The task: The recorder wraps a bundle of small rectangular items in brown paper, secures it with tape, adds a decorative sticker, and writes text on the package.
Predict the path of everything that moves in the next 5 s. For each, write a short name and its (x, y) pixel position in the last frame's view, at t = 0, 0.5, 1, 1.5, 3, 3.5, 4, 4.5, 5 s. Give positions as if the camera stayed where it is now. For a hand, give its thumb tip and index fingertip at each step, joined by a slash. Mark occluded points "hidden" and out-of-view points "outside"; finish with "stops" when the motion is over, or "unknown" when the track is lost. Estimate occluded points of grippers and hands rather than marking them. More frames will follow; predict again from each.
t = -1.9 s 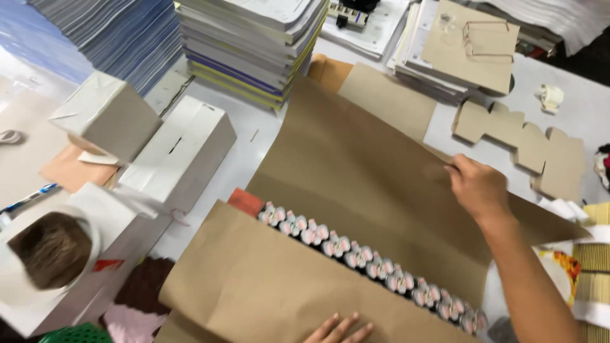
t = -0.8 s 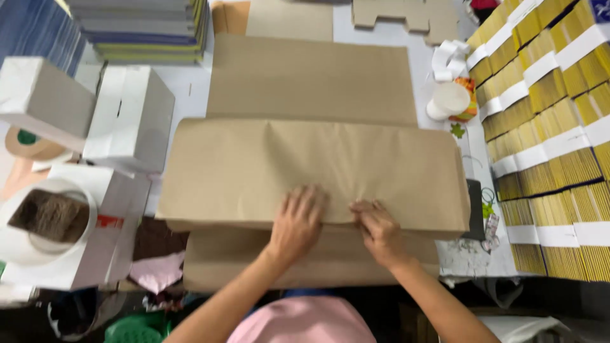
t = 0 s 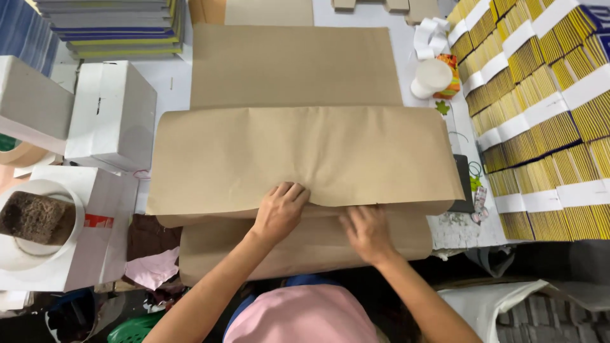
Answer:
brown paper wrapped package: (305, 162) (309, 163) (303, 169) (296, 162) (239, 145) stops
roll of brown paper tape: (13, 148) (13, 148) (13, 148) (13, 148) (25, 142) outside (88, 179) (149, 128) (146, 128)
left hand: (299, 205)/(307, 195) (296, 214)/(306, 198) (294, 208)/(296, 200) (289, 214)/(297, 198) (6, 153)/(7, 134) outside outside (89, 183)/(68, 159) (144, 174)/(101, 152)
right hand: (342, 222)/(347, 207) (360, 228)/(353, 219) (336, 207)/(332, 197) (339, 210)/(334, 194) unknown

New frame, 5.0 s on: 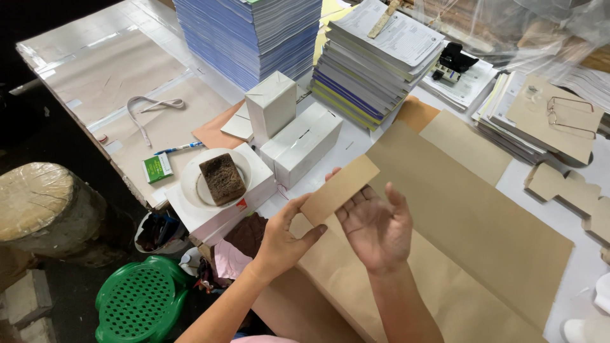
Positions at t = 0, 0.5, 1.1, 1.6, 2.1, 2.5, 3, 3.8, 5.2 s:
roll of brown paper tape: (339, 190) (334, 198) (321, 215) (311, 222) (302, 217) (303, 220) (301, 208) (373, 188) (332, 210)
left hand: (322, 229)/(312, 194) (308, 220)/(286, 176) (290, 219)/(312, 187) (289, 217)/(297, 175) (276, 211)/(275, 169) (278, 216)/(285, 176) (287, 210)/(277, 187) (339, 222)/(319, 190) (292, 229)/(315, 200)
right hand: (386, 188)/(347, 170) (356, 234)/(335, 204) (354, 228)/(335, 212) (339, 236)/(323, 217) (347, 236)/(323, 209) (336, 233)/(320, 209) (339, 205)/(339, 189) (325, 219)/(346, 195) (320, 248)/(326, 217)

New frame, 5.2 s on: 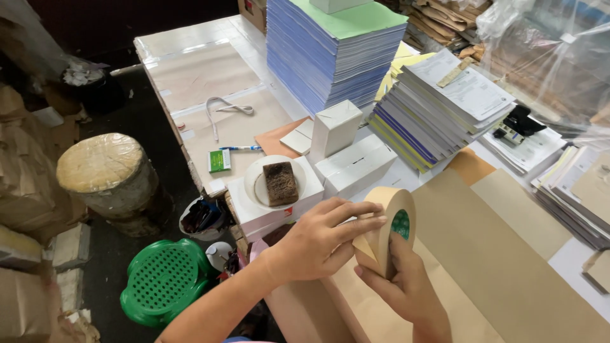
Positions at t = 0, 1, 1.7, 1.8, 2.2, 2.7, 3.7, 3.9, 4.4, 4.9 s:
brown paper wrapped package: (400, 310) (400, 310) (400, 310) (400, 310) (400, 310) (400, 310) (400, 310) (400, 310) (412, 320) (408, 323)
roll of brown paper tape: (386, 231) (376, 255) (357, 274) (353, 276) (367, 283) (368, 259) (350, 163) stops
strip of brown paper tape: hidden hidden hidden hidden hidden (366, 252) (394, 277) (387, 284) (362, 260) (313, 115)
left hand: (348, 238)/(377, 216) (263, 171)/(264, 170) (347, 284)/(330, 275) (347, 282)/(344, 270) (336, 282)/(346, 276) (385, 281)/(376, 241) (431, 198)/(455, 213) (411, 205)/(435, 217) outside outside
right hand: (363, 265)/(374, 238) (377, 248)/(364, 240) (353, 279)/(350, 270) (361, 273)/(353, 266) (371, 263)/(356, 264) (384, 240)/(375, 246) (435, 249)/(448, 242) (417, 258)/(428, 238) (403, 248)/(405, 246) (299, 168)/(299, 163)

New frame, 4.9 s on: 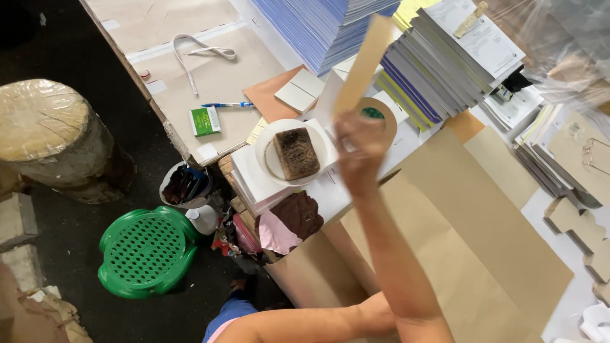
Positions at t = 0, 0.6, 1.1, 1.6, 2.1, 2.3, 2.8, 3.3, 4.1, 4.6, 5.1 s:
brown paper wrapped package: (434, 281) (414, 256) (420, 257) (421, 257) (422, 261) (427, 262) (458, 289) (497, 314) (495, 319) (509, 330) (505, 325)
strip of brown paper tape: (363, 65) (297, 138) (301, 152) (293, 159) (298, 173) (301, 184) (472, 289) (409, 304) (388, 311) (397, 323) (385, 305)
left hand: (415, 319)/(424, 315) (410, 307)/(421, 307) (399, 312)/(412, 309) (396, 312)/(416, 307) (398, 313)/(417, 310) (397, 315)/(420, 310) (402, 312)/(421, 306) (430, 304)/(424, 294) (417, 305)/(405, 301) (413, 306)/(417, 304) (413, 310)/(418, 305)
right hand: (339, 131)/(340, 125) (276, 183)/(278, 159) (290, 176)/(281, 150) (312, 179)/(283, 141) (299, 166)/(289, 145) (300, 166)/(293, 145) (471, 283)/(480, 286) outside outside outside outside

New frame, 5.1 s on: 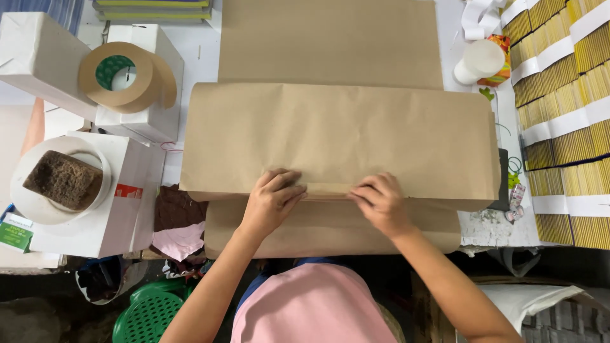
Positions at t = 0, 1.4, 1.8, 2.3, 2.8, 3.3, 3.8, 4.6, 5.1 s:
brown paper wrapped package: (339, 145) (321, 144) (282, 128) (240, 123) (240, 123) (240, 123) (243, 128) (235, 118) (216, 124)
red block with white label: hidden hidden hidden (193, 150) (176, 131) (170, 146) stops
left hand: (304, 195)/(303, 187) (204, 158)/(207, 144) (215, 171)/(214, 146) (198, 185)/(195, 155) (185, 185)/(175, 171) (216, 221)/(217, 213) (241, 185)/(226, 183) (238, 164)/(242, 162) (229, 177)/(227, 169)
right hand: (351, 196)/(355, 193) (389, 178)/(396, 178) (305, 114)/(305, 111) (196, 115)/(206, 107) (174, 75)/(173, 79) (205, 56)/(209, 60) (286, 79)/(290, 93) (236, 131)/(239, 136) (234, 101)/(228, 107)

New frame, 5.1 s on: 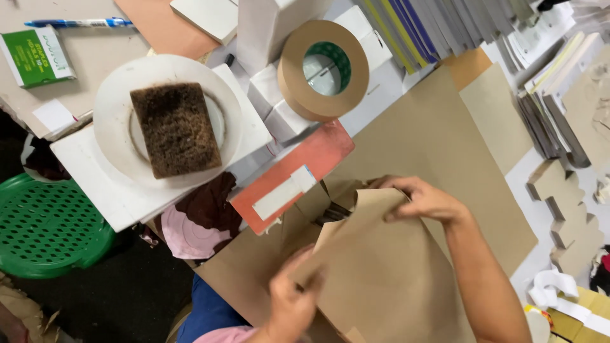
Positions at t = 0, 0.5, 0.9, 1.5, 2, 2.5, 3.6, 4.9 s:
brown paper wrapped package: (391, 281) (384, 280) (386, 275) (391, 291) (383, 293) (398, 290) (387, 290) (387, 290)
roll of brown paper tape: (323, 70) (323, 70) (323, 70) (323, 70) (323, 70) (323, 70) outside outside
left hand: (316, 273)/(315, 249) (293, 250)/(287, 243) (315, 251)/(306, 239) (322, 256)/(330, 236) (320, 235)/(317, 231) (342, 268)/(335, 234) outside outside
right hand: (394, 218)/(374, 197) (372, 190)/(374, 196) (374, 189)/(375, 198) (359, 223)/(360, 219) (349, 213)/(349, 204) (351, 208)/(361, 214) outside outside

